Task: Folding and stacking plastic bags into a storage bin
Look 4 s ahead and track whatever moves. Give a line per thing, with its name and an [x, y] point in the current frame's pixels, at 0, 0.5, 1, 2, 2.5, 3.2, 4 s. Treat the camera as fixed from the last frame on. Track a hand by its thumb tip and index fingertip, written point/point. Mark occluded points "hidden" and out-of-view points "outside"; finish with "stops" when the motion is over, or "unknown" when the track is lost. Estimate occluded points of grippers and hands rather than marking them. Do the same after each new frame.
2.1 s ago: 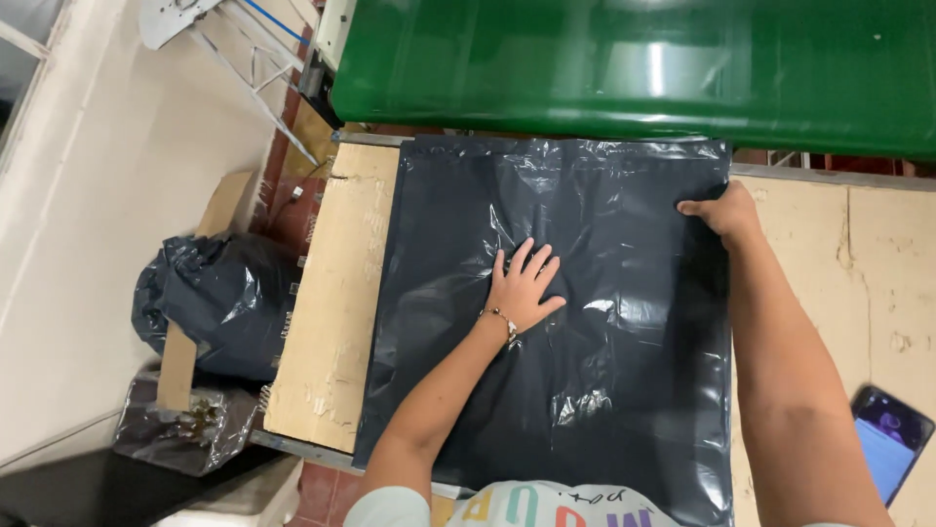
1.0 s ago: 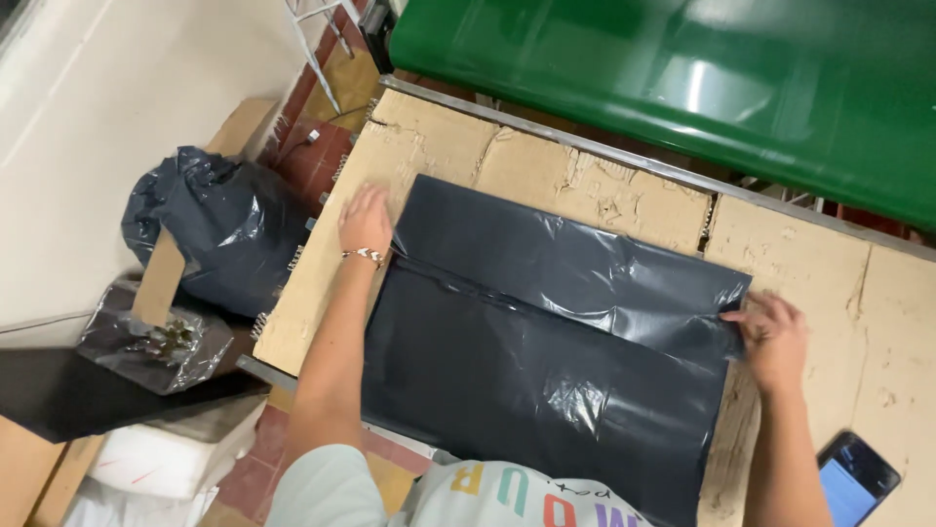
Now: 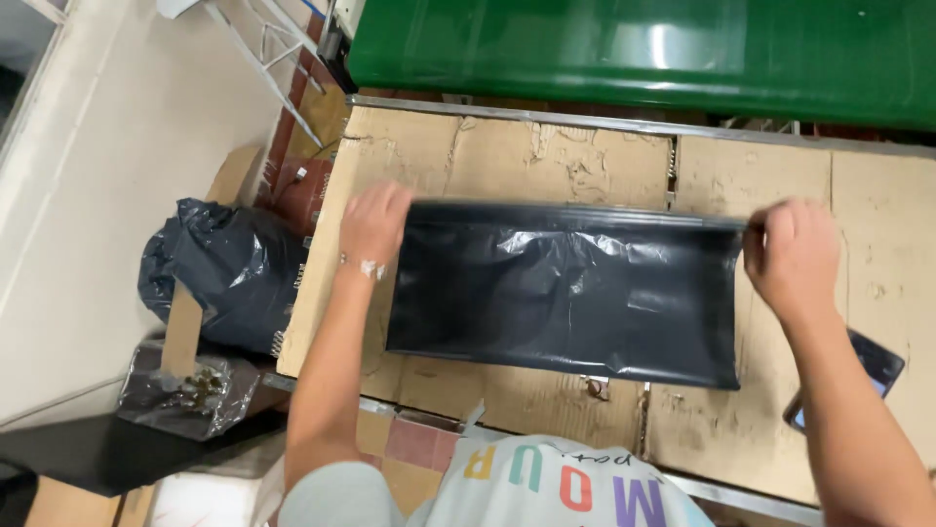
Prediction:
black plastic bag bundle: [567, 293] [568, 323] [570, 320] [574, 319] [565, 368] [619, 340] outside
left hand: [404, 202]/[411, 199] [407, 359]/[412, 374] [554, 366]/[552, 324] [470, 380]/[457, 331] [528, 396]/[525, 387] [549, 301]/[528, 305] outside
right hand: [751, 231]/[759, 227] [697, 393]/[693, 390] [539, 368]/[560, 314] [586, 334]/[614, 291] [524, 434]/[523, 412] [604, 425]/[614, 423] outside

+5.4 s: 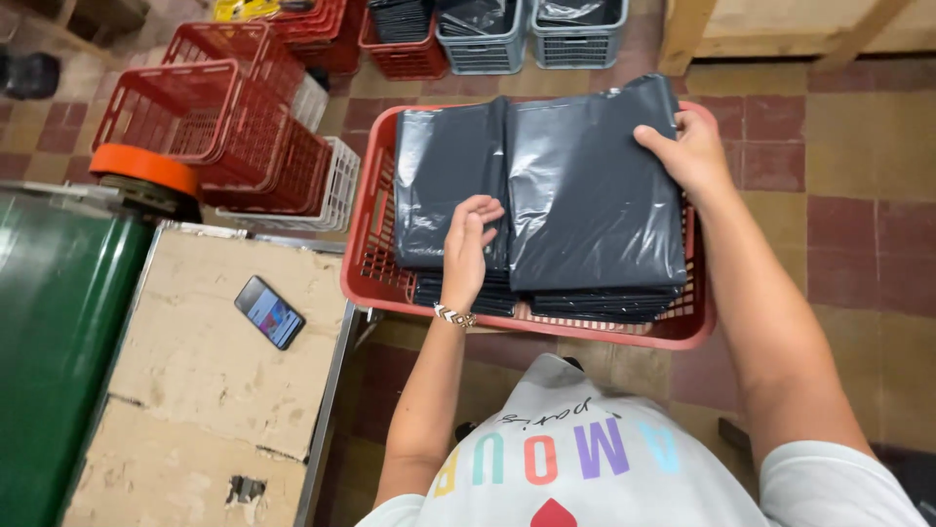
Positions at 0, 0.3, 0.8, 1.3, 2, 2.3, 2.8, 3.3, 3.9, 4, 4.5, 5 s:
black plastic bag bundle: [595, 190] [601, 189] [383, 333] outside outside outside outside [203, 503] [144, 504] [162, 497] [174, 494] [176, 506]
left hand: [473, 213]/[492, 201] [478, 256]/[496, 247] [251, 374]/[310, 345] outside outside outside outside outside outside outside outside outside
right hand: [641, 128]/[657, 132] [655, 126]/[670, 117] [302, 478]/[314, 456] outside outside outside [139, 386]/[119, 399] [236, 445]/[227, 438] [75, 419]/[51, 413] [122, 435]/[91, 427] [123, 429]/[119, 428] [43, 421]/[75, 425]

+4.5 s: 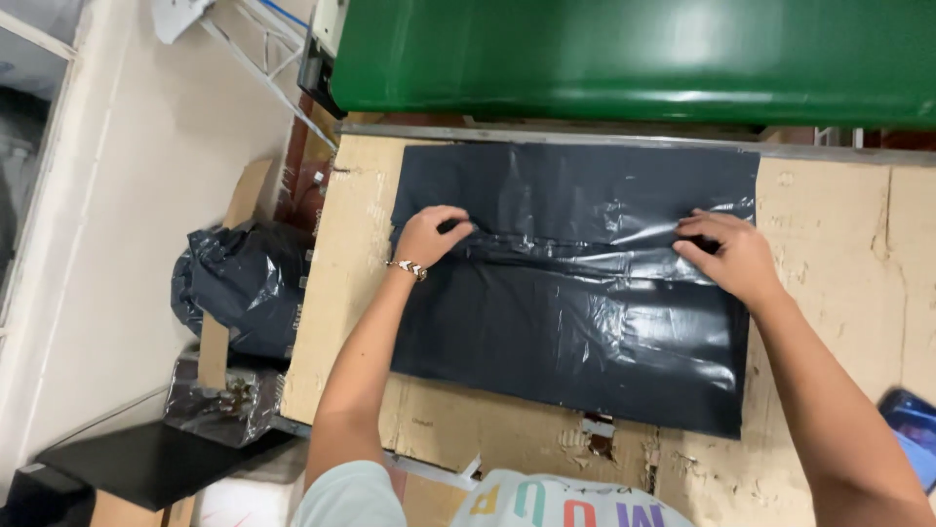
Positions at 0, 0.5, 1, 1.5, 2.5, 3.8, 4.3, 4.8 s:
black plastic bag bundle: [570, 281] [591, 183] stops
black plastic bag bundle: hidden outside [541, 181] [550, 295] [551, 333] [539, 393] outside [525, 432]
left hand: [471, 221]/[468, 212] [469, 112]/[492, 116] [451, 358]/[469, 379] [507, 270]/[511, 254] [514, 492]/[507, 495] outside/[499, 487] outside [262, 262]/[260, 242]
right hand: [678, 236]/[678, 224] [686, 106]/[656, 118] [675, 402]/[697, 380] outside/[730, 521] [765, 421]/[749, 425] [715, 452]/[753, 455] unknown

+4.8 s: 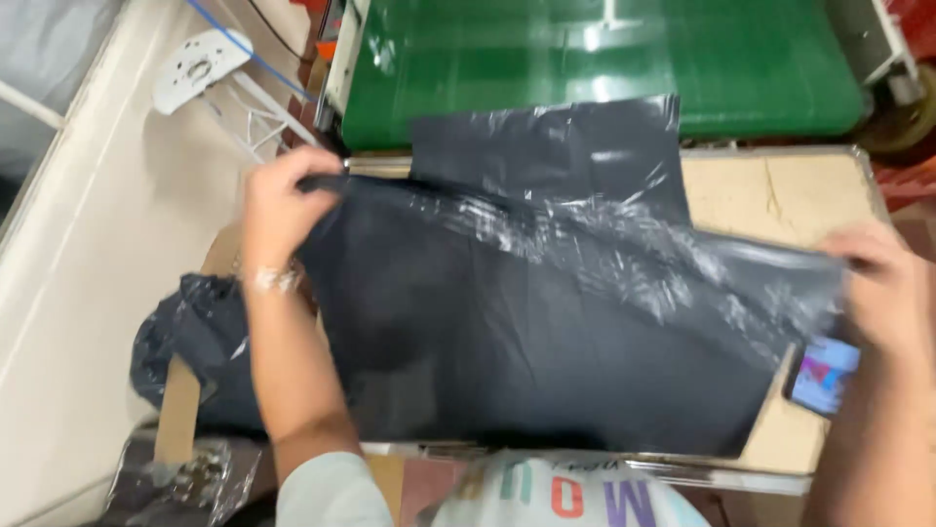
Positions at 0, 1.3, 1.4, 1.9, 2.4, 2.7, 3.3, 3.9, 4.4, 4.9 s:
black plastic bag bundle: [548, 307] [549, 245] [550, 259] [548, 285] [551, 296] [549, 273] [551, 338] [545, 335] [547, 339] [557, 366]
left hand: [336, 189]/[342, 166] [529, 232]/[534, 198] [511, 230]/[515, 196] [403, 230]/[402, 215] [427, 211]/[427, 208] [407, 192]/[409, 189] [399, 378]/[402, 389] [468, 356]/[441, 323] [464, 353]/[440, 308] [505, 443]/[485, 433]
right hand: [844, 217]/[849, 195] [649, 143]/[663, 138] [661, 167]/[671, 155] [665, 245]/[660, 237] [633, 212]/[631, 199] [660, 190]/[662, 181] [663, 399]/[658, 396] [591, 355]/[616, 315] [606, 318]/[632, 278] [493, 446]/[491, 415]

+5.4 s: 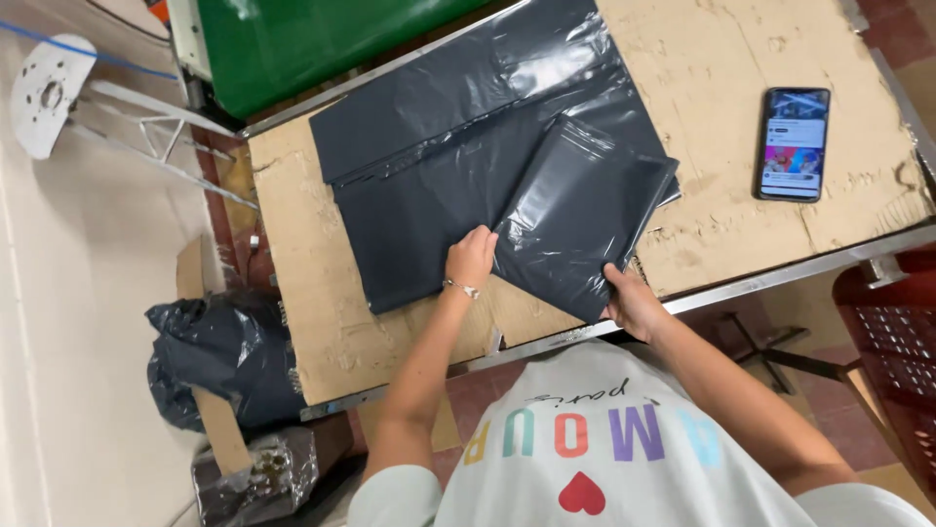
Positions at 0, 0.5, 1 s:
black plastic bag bundle: [582, 217] [586, 223] outside
left hand: [498, 235]/[488, 242] [552, 192]/[542, 177] outside
right hand: [600, 259]/[592, 266] [621, 267]/[633, 265] outside

